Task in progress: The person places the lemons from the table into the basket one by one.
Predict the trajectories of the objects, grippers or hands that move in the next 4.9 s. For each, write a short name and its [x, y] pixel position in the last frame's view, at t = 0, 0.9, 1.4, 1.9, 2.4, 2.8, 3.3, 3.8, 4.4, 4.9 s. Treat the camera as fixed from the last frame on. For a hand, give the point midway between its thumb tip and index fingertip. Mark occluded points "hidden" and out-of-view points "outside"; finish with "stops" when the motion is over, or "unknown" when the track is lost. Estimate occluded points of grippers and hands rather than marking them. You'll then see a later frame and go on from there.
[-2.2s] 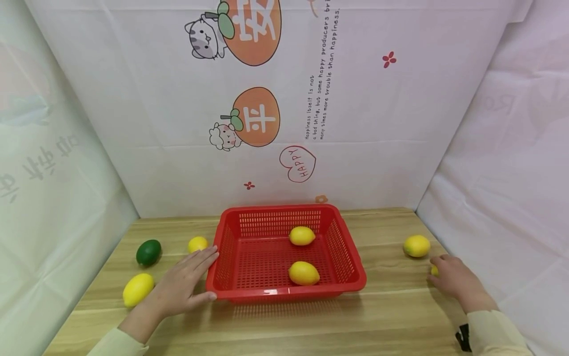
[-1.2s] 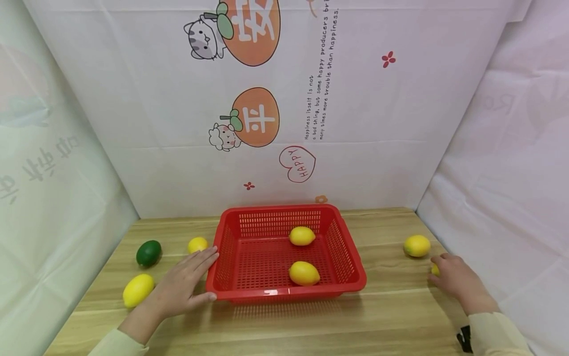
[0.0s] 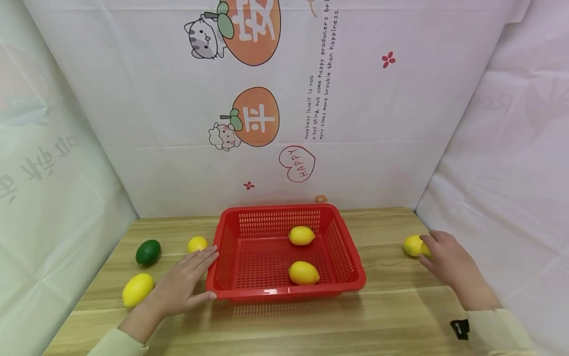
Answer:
yellow lemon: [432, 248] [412, 240] [401, 235] [389, 232] [379, 231] [370, 230] [356, 231] [341, 238] [332, 247] [329, 250]
right hand: [428, 248] [407, 240] [395, 236] [384, 233] [373, 232] [365, 232] [348, 234] [334, 241] [325, 250] [321, 254]

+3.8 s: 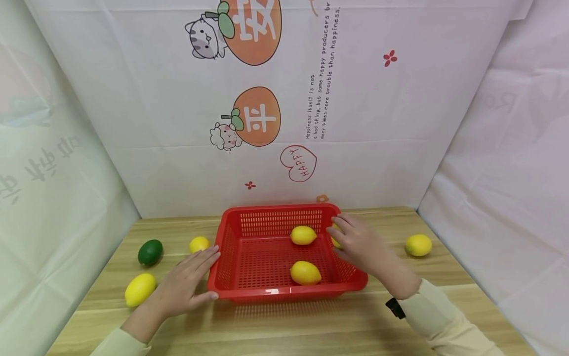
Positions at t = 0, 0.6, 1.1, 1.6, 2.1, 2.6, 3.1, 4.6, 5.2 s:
yellow lemon: [342, 237] [334, 247] [331, 249] [330, 252] [324, 270] stops
right hand: [336, 240] [326, 250] [323, 254] [324, 257] [325, 253] [327, 249] [336, 241] [393, 220] [402, 223]

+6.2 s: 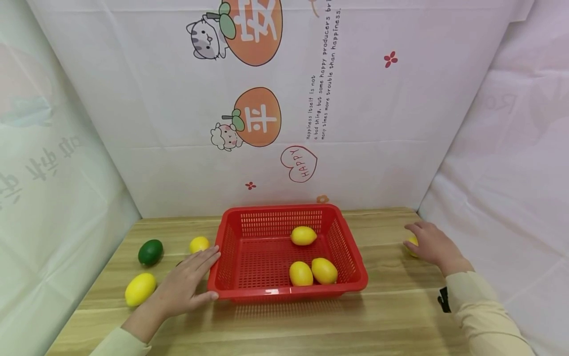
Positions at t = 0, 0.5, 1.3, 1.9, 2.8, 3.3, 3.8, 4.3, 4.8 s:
yellow lemon: [418, 246] [418, 246] [417, 246] [418, 246] [418, 246] [417, 244] [415, 241] [410, 236] [404, 231]

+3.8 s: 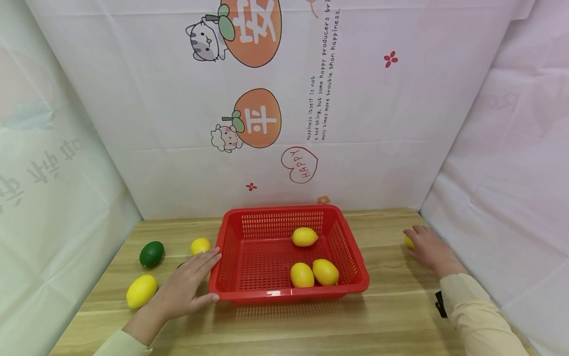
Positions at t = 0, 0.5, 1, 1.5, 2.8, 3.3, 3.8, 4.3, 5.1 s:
yellow lemon: [416, 241] [411, 237] [405, 231] [398, 226] [373, 220] [358, 219] [341, 226] [334, 231] [329, 240]
right hand: [412, 240] [408, 236] [403, 233] [396, 228] [370, 222] [354, 224] [338, 231] [331, 237] [326, 247]

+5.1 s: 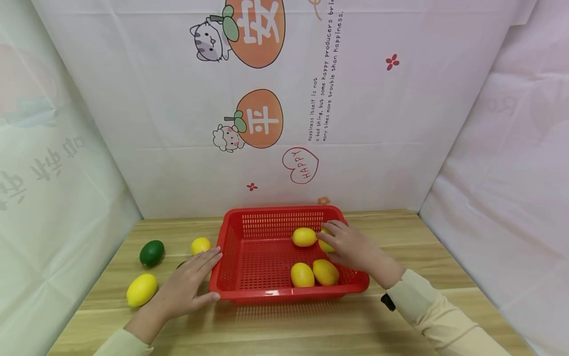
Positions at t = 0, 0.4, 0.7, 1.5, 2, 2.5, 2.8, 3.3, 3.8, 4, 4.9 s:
yellow lemon: [330, 240] [329, 242] [328, 244] [321, 247] [314, 259] stops
right hand: [326, 247] [326, 250] [326, 251] [328, 250] [330, 250] [333, 247] [336, 246] [342, 251] [348, 259] [351, 262] [358, 273]

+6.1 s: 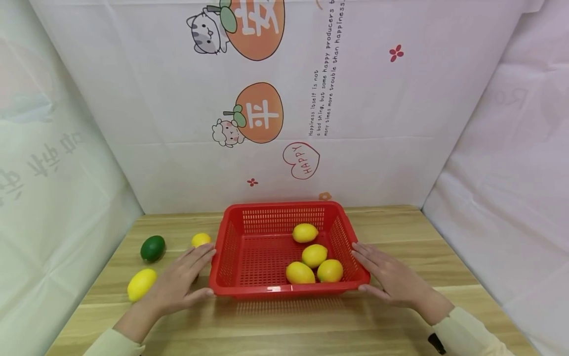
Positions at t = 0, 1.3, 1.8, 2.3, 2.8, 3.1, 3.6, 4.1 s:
left hand: [221, 270] [180, 268] [167, 270] [161, 273] [163, 275] stops

